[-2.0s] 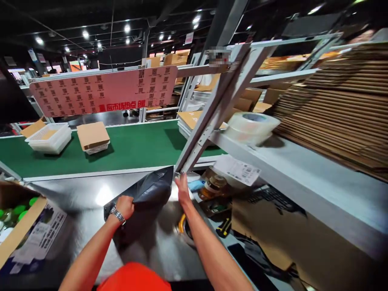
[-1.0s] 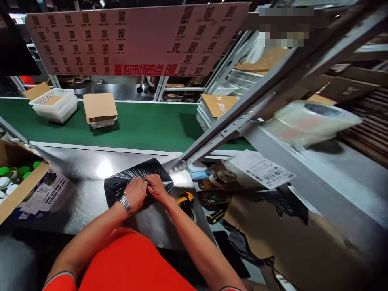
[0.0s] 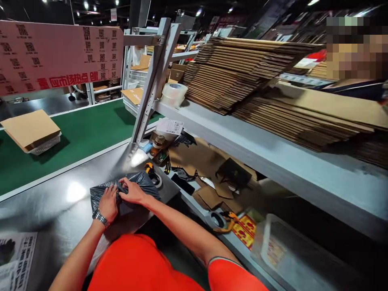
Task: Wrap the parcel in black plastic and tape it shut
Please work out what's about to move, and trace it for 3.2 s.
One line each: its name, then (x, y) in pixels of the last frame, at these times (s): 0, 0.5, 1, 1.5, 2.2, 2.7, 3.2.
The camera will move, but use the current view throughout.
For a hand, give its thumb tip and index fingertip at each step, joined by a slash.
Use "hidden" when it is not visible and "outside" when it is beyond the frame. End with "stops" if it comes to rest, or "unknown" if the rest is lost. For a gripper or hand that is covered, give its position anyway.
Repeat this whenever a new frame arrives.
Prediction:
parcel wrapped in black plastic: (123, 196) (123, 197) (123, 200) (123, 200) (127, 199) (129, 207) (129, 207)
yellow tape dispenser with tape roll: (153, 176) (153, 176) (153, 176) (153, 176) (157, 167) (160, 161) (110, 188)
left hand: (114, 201)/(119, 190) (107, 204)/(113, 191) (107, 205)/(109, 194) (119, 204)/(109, 187) (108, 214)/(101, 201) (84, 204)/(87, 199) (85, 196)/(90, 199)
right hand: (120, 194)/(119, 183) (125, 206)/(121, 186) (124, 202)/(121, 198) (121, 198)/(119, 195) unknown

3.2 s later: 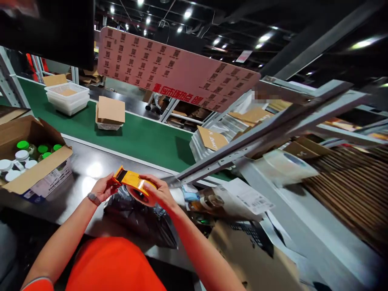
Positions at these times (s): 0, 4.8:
yellow tape dispenser with tape roll: (137, 187) (101, 263)

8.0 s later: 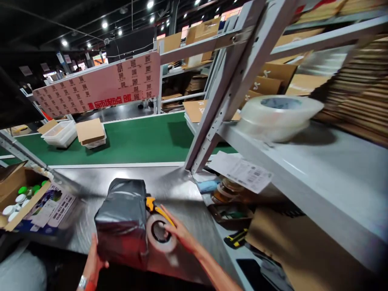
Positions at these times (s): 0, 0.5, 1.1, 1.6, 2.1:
parcel wrapped in black plastic: (123, 221) (122, 180) (120, 185) (126, 189) (135, 178)
yellow tape dispenser with tape roll: (160, 227) (154, 197) (151, 208) (137, 251) (156, 210)
left hand: (96, 229)/(105, 245) (104, 173)/(104, 190) (115, 194)/(134, 215) (118, 210)/(116, 186) (142, 187)/(140, 167)
right hand: (164, 225)/(156, 208) (161, 194)/(157, 191) (159, 204)/(152, 200) (148, 252)/(143, 236) (164, 208)/(162, 204)

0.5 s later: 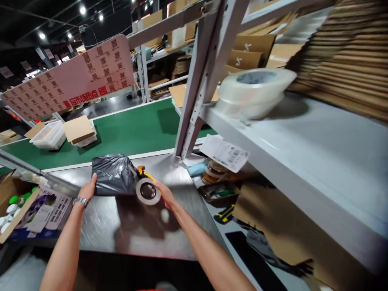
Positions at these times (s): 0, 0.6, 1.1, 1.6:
parcel wrapped in black plastic: (114, 175) (111, 181) (116, 185) (125, 172)
yellow tape dispenser with tape roll: (147, 188) (144, 199) (133, 242) (149, 200)
left hand: (96, 172)/(98, 188) (107, 190)/(127, 208) (109, 207)/(106, 183) (133, 181)/(129, 160)
right hand: (153, 184)/(149, 182) (151, 194)/(145, 191) (143, 241)/(139, 226) (156, 198)/(155, 193)

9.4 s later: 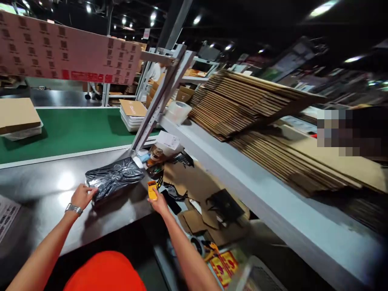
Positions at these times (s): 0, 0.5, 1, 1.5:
parcel wrapped in black plastic: (115, 179) (109, 184) (116, 193) (119, 205)
yellow tape dispenser with tape roll: (152, 191) (152, 181) stops
right hand: (149, 199)/(150, 191) (133, 170)/(131, 169) (139, 210)/(140, 203) (161, 193)/(160, 187)

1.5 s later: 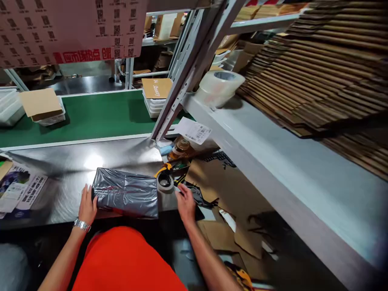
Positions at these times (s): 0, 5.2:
parcel wrapped in black plastic: (126, 193) (118, 188)
left hand: (95, 196)/(92, 186) (187, 287)/(203, 288)
right hand: (176, 191)/(179, 185) outside

